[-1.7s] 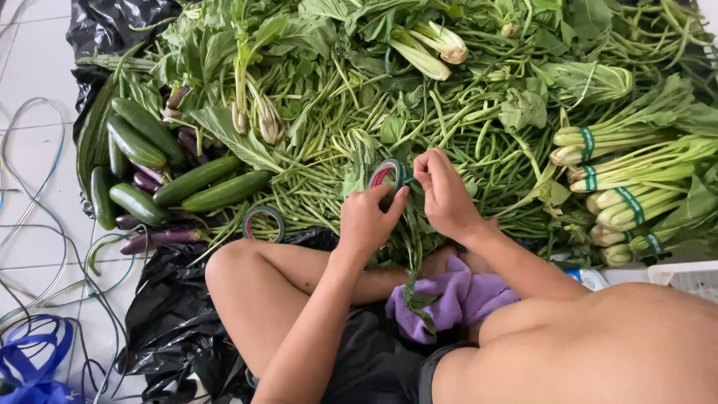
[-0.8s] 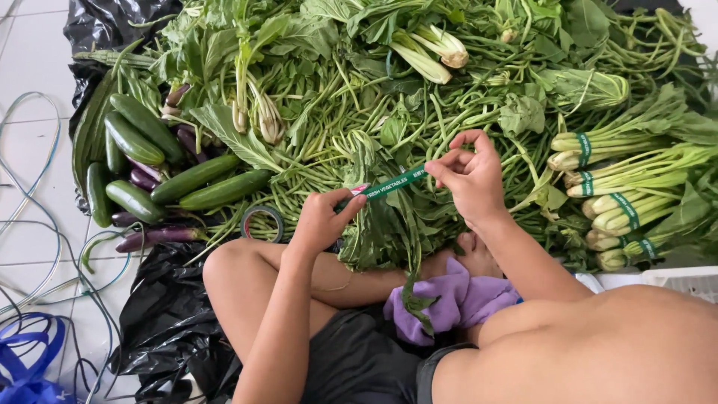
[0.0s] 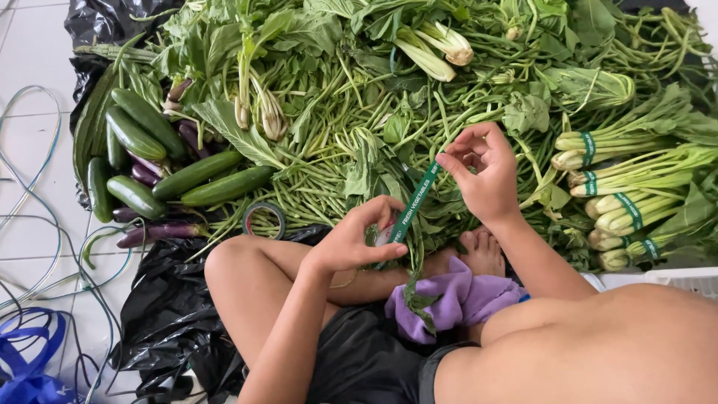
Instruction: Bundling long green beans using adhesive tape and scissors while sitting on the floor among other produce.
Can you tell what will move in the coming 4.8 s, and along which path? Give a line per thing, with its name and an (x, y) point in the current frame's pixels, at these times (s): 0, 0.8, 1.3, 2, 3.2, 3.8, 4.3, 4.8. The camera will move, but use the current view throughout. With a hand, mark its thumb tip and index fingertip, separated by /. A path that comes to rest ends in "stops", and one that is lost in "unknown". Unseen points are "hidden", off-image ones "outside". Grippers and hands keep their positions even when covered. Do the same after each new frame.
green tape roll: (387, 235) (355, 223) (335, 213) (349, 231) (354, 240) (355, 241) stops
printed green tape strip: (420, 196) (327, 166) (301, 175) (333, 184) (351, 184) (352, 184) (355, 180) (353, 179)
small scissors: hidden hidden hidden hidden (389, 221) (388, 220) (388, 222) (419, 205)
left hand: (403, 252)/(378, 232) (354, 224)/(329, 156) (334, 201)/(294, 165) (364, 231)/(325, 177) (366, 236)/(347, 176) (368, 238)/(349, 178) (372, 238)/(354, 181) (375, 234)/(350, 182)
right hand: (438, 154)/(460, 144) (439, 200)/(428, 196) (428, 204)/(420, 188) (445, 197)/(441, 182) (397, 232)/(394, 223) (402, 224)/(391, 222) (400, 229)/(399, 222) (416, 213)/(409, 195)

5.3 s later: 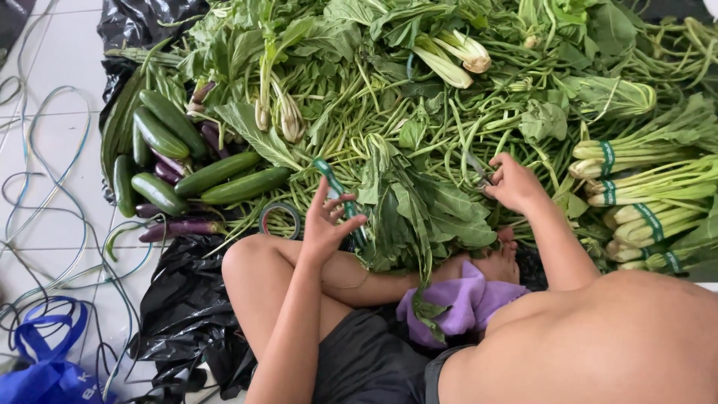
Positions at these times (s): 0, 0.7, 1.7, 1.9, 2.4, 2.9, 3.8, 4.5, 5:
green tape roll: (355, 228) (412, 257) (329, 222) stops
printed green tape strip: (330, 178) (435, 187) (463, 121) (451, 129) (440, 65) (457, 39) (489, 58) (430, 98) (430, 127)
small scissors: (480, 174) (512, 178) hidden hidden hidden hidden hidden hidden hidden
bunch of leafy greens: (412, 208) (412, 208) (424, 212) (424, 215) (439, 241) (432, 239) (444, 272) (441, 264) (433, 257)
left hand: (365, 220)/(321, 177) (425, 266)/(430, 182) (411, 161)/(374, 159) (406, 174)/(380, 151) (464, 200)/(438, 132) (386, 130)/(391, 76) (474, 208)/(475, 213) (442, 176)/(447, 174) (417, 164)/(431, 164)
right hand: (485, 196)/(492, 167) (455, 152)/(441, 180) (449, 147)/(467, 122) (452, 153)/(460, 125) (414, 155)/(449, 57) (439, 144)/(454, 28) (455, 143)/(491, 46) (467, 177)/(425, 93) (467, 183)/(436, 124)

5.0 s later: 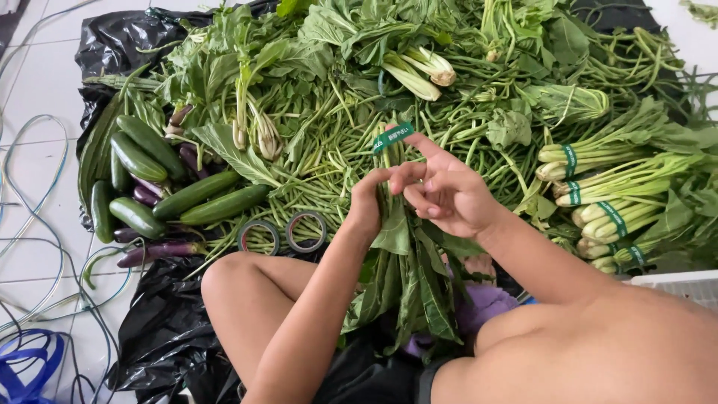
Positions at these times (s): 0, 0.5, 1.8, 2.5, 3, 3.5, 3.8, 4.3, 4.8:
printed green tape strip: (392, 137) (389, 142) (434, 233) (413, 197) (418, 206) (424, 214) (419, 208) (411, 199) (403, 190)
bunch of leafy greens: (402, 258) (395, 244) (389, 247) (356, 233) (353, 238) (353, 251) (353, 252) (357, 263) (365, 253)
left hand: (384, 173)/(398, 173) (345, 145)/(388, 158) (433, 221)/(401, 237) (410, 202)/(400, 203) (417, 205)/(399, 211) (435, 230)/(394, 225) (431, 223)/(405, 222) (419, 217)/(409, 225) (403, 194)/(394, 180)
right hand: (428, 186)/(397, 134) (437, 167)/(413, 140) (421, 195)/(422, 216) (402, 202)/(406, 178) (407, 183)/(399, 182) (404, 192)/(394, 179) (399, 205)/(393, 194) (404, 222)/(396, 204) (406, 179)/(409, 145)

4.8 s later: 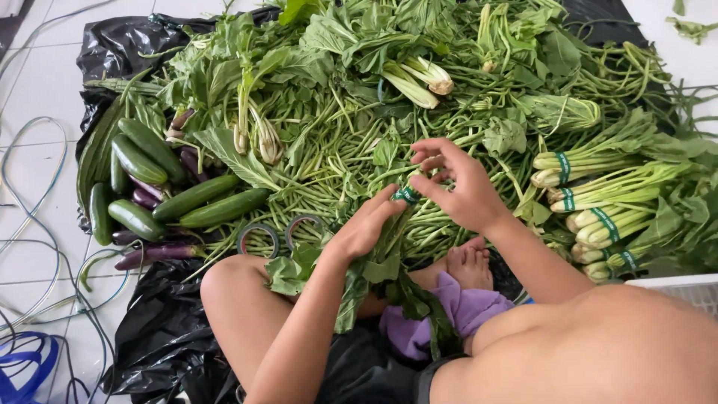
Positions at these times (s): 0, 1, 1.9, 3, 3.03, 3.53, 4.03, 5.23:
printed green tape strip: (406, 194) (381, 146) (413, 141) outside outside (711, 164) (664, 193) hidden
bunch of leafy greens: (368, 256) (400, 241) (411, 236) (614, 205) (622, 202) outside outside hidden
purple cloth: (447, 314) (447, 314) (447, 314) (447, 314) (447, 314) (447, 314) (447, 314) (446, 297)
left hand: (406, 197)/(397, 184) (375, 141)/(399, 143) (402, 182)/(394, 163) (343, 216)/(349, 214) (342, 216)/(348, 214) (340, 216)/(345, 214) (344, 218)/(349, 216) (391, 275)/(398, 272)
right hand: (409, 182)/(413, 150) (386, 232)/(395, 146) (419, 175)/(405, 165) outside/(717, 151) outside outside/(717, 272) (670, 205)/(668, 180) unknown

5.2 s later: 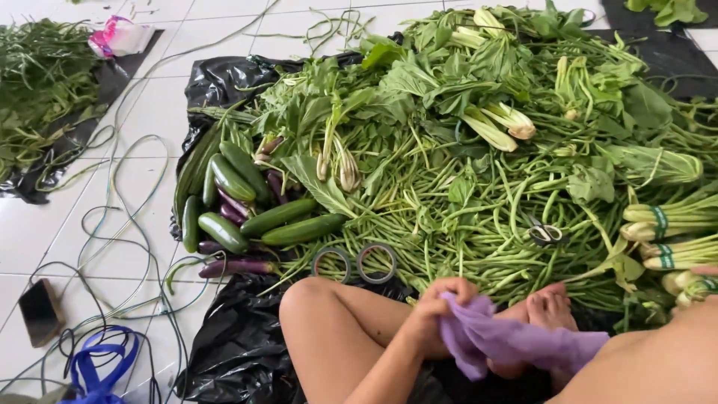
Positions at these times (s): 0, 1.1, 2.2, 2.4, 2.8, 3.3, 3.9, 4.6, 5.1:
printed green tape strip: hidden (657, 280) (631, 283) (682, 298) stops
bunch of leafy greens: hidden outside (695, 240) outside stops
purple cloth: (510, 337) (448, 374) (474, 303) stops
left hand: (453, 307)/(460, 304) (414, 330)/(448, 372) (442, 356)/(443, 326) (410, 364)/(421, 351) (378, 363)/(377, 353) (344, 322)/(335, 298) (412, 246)/(407, 232) (410, 221)/(406, 221) (427, 240)/(422, 239)

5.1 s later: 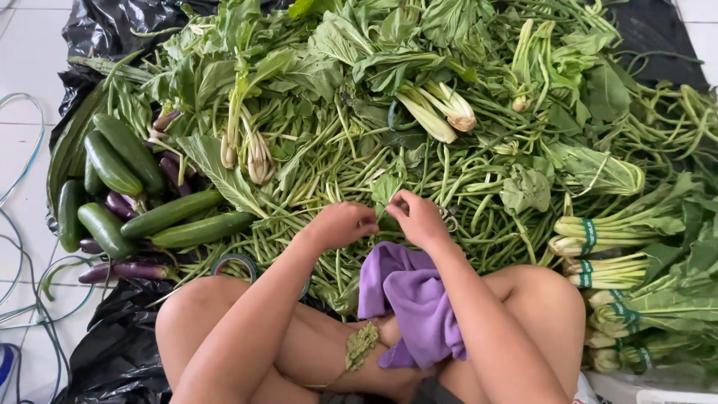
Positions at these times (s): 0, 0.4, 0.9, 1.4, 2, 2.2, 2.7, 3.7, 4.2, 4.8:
purple cloth: (408, 304) (408, 304) (404, 308) (380, 311) (423, 234) (402, 246) (436, 206) (379, 259) (389, 240) (393, 255)
left hand: (373, 228)/(368, 225) (370, 239)/(374, 224) (365, 241)/(364, 238) (381, 237)/(377, 232) (379, 186)/(383, 171) (371, 180)/(364, 175) (337, 209)/(343, 196) (353, 289)/(335, 277) (365, 252)/(355, 242) (359, 311)/(343, 300)
right hand: (389, 210)/(391, 209) (415, 206)/(408, 199) (374, 316)/(384, 304) (361, 277)/(352, 273) (476, 198)/(463, 182) (441, 271)/(436, 243) (501, 195)/(491, 183) (420, 258)/(424, 228) (436, 227)/(437, 208) (431, 224)/(421, 222)

